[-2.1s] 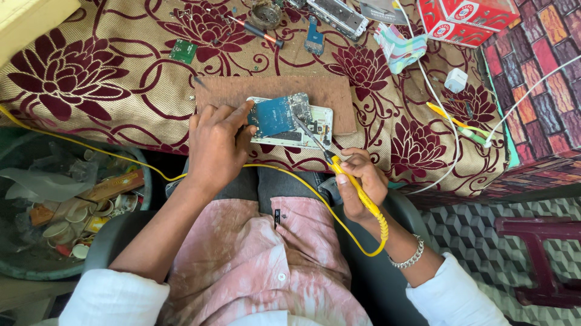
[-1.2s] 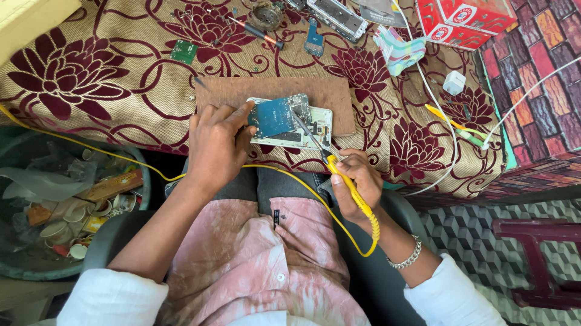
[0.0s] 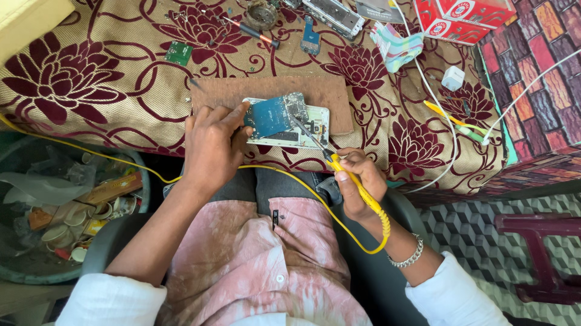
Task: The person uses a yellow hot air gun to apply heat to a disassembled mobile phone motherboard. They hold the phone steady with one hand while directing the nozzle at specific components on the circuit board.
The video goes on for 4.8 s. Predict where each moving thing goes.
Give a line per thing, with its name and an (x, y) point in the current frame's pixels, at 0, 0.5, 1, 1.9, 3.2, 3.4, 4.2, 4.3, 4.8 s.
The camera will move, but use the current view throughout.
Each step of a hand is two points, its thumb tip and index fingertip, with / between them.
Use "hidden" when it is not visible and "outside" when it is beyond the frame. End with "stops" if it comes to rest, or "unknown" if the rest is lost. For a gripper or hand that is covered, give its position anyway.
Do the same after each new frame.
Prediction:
yellow soldering iron: (348, 175) (329, 186) (332, 183) (334, 178) (333, 181) (333, 183) (340, 180) stops
right hand: (343, 172)/(346, 168) (324, 183)/(327, 180) (326, 180)/(332, 180) (326, 174)/(331, 170) (326, 178)/(330, 176) (327, 180)/(332, 179) (334, 177)/(338, 173) stops

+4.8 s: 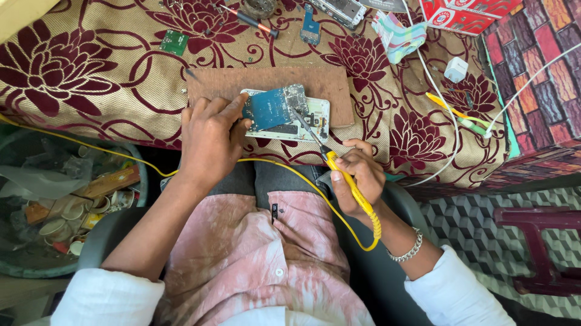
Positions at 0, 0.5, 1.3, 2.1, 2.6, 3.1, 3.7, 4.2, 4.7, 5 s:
yellow soldering iron: (343, 172) (344, 172) (331, 178) (338, 175) (336, 176) (332, 177) (324, 174) (327, 172) (341, 170) (339, 170)
left hand: (247, 124)/(243, 94) (247, 125)/(243, 95) (247, 126)/(243, 95) (247, 125)/(243, 94) (247, 125)/(243, 95) (245, 124)/(244, 94) (265, 135)/(241, 93) stops
right hand: (337, 170)/(342, 168) (338, 169)/(341, 164) (324, 174)/(328, 171) (332, 170)/(339, 169) (330, 171)/(335, 170) (324, 174)/(331, 172) (313, 174)/(320, 163) (310, 174)/(328, 161) (325, 171)/(341, 159) (323, 168)/(340, 159)

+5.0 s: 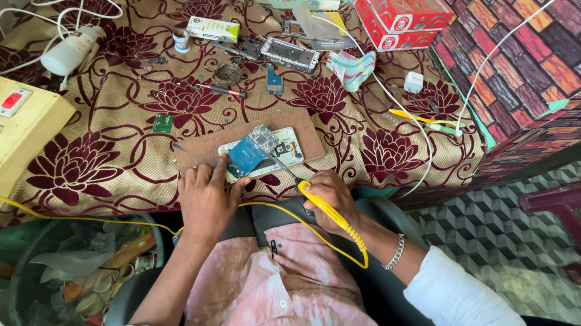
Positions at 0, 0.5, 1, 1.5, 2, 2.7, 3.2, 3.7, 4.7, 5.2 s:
yellow soldering iron: (316, 198) (317, 197) (315, 198) (318, 199) (316, 197) (343, 161) (339, 158) (332, 161) stops
left hand: (248, 182)/(222, 155) (247, 181)/(222, 155) (245, 178)/(219, 150) (243, 178)/(219, 152) (242, 177)/(218, 154) (235, 174)/(230, 165) (234, 176)/(233, 170) (244, 180)/(250, 167) (238, 188)/(251, 169) (251, 180)/(242, 173)
right hand: (304, 199)/(312, 189) (304, 198)/(312, 188) (306, 195)/(311, 189) (305, 206)/(313, 188) (303, 204)/(311, 187) (343, 163)/(339, 154) (345, 152)/(331, 157) (337, 157)/(323, 158) (337, 157)/(326, 155) (340, 156)/(327, 154)

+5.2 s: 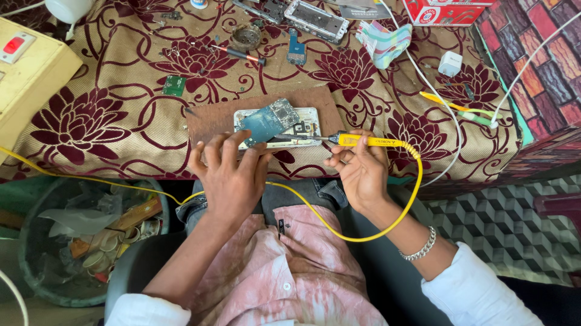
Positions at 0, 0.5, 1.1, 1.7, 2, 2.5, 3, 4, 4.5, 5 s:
yellow soldering iron: (358, 140) (354, 144) (354, 144) (360, 140) (360, 141) (353, 148) (350, 152) (346, 153) stops
left hand: (268, 155)/(260, 146) (273, 157)/(262, 143) (266, 153)/(261, 148) (255, 150)/(244, 132) (255, 149)/(243, 133) (253, 148)/(241, 131) (252, 148)/(242, 131) (252, 145)/(241, 127) (255, 152)/(236, 125) (252, 150)/(244, 132)
right hand: (366, 138)/(351, 134) (364, 139)/(345, 139) (364, 140)/(345, 140) (365, 139)/(358, 130) (363, 143)/(359, 132) (351, 154)/(353, 141) (348, 161)/(350, 145) (343, 163)/(345, 146) stops

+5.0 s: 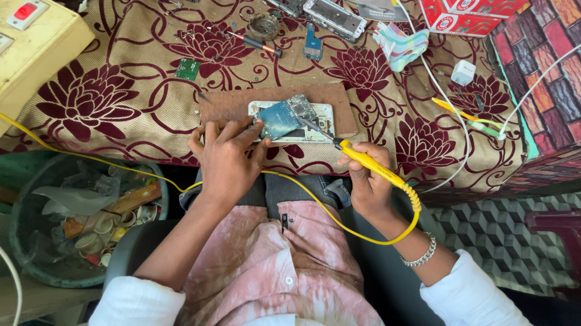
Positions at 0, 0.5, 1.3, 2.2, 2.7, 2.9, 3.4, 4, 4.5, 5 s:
yellow soldering iron: (357, 156) (356, 155) (359, 152) (374, 142) (380, 133) (378, 134) (377, 132) stops
blue phone motherboard: (284, 118) (285, 118) (284, 119) (285, 120) (290, 122) (292, 122) (292, 122) (290, 130) (291, 128) (287, 119)
white disassembled phone body: (291, 123) (291, 123) (291, 123) (291, 123) (291, 123) (291, 123) (296, 130) (294, 134) (294, 134) (291, 126)
left hand: (266, 143)/(259, 124) (266, 144)/(259, 125) (265, 144)/(260, 124) (263, 144)/(259, 126) (272, 149)/(263, 129) (272, 149)/(264, 132) (269, 146)/(262, 129) (281, 152)/(258, 126) (290, 161)/(263, 124) (272, 150)/(254, 111)
right hand: (353, 164)/(356, 148) (353, 163)/(357, 148) (357, 160)/(359, 143) (377, 148)/(372, 133) (386, 131)/(375, 127) (381, 131)/(368, 130) (374, 129)/(364, 129) (367, 128)/(357, 128) (366, 128)/(358, 127) (372, 126)/(361, 126)

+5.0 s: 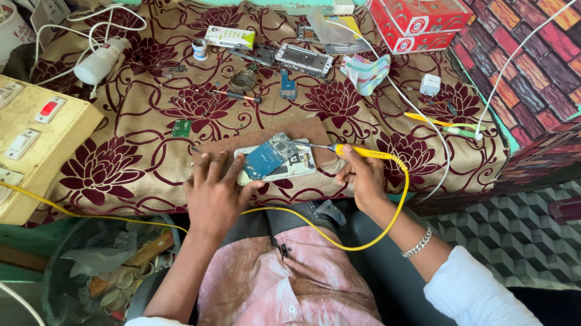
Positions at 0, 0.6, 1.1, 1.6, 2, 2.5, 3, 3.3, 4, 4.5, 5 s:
blue phone motherboard: (269, 156) (268, 156) (265, 155) (264, 155) (264, 158) (263, 159) (263, 160) (262, 160) (260, 158) (255, 158) (246, 154)
left hand: (260, 185)/(239, 154) (259, 180)/(237, 156) (248, 175)/(230, 153) (259, 187)/(250, 159) (259, 182)/(245, 164) (260, 179)/(240, 159) (262, 182)/(241, 159) (263, 182)/(240, 159) (259, 180)/(236, 159) (247, 177)/(227, 153) (235, 171)/(223, 158)
right hand: (348, 148)/(341, 150) (349, 152)/(338, 146) (354, 149)/(341, 147) (351, 151)/(338, 148) (347, 151)/(334, 149) (349, 150)/(336, 145) (347, 151)/(335, 143) (348, 152)/(341, 137) (349, 150)/(335, 142) (347, 150)/(333, 143) (344, 153)/(334, 149)

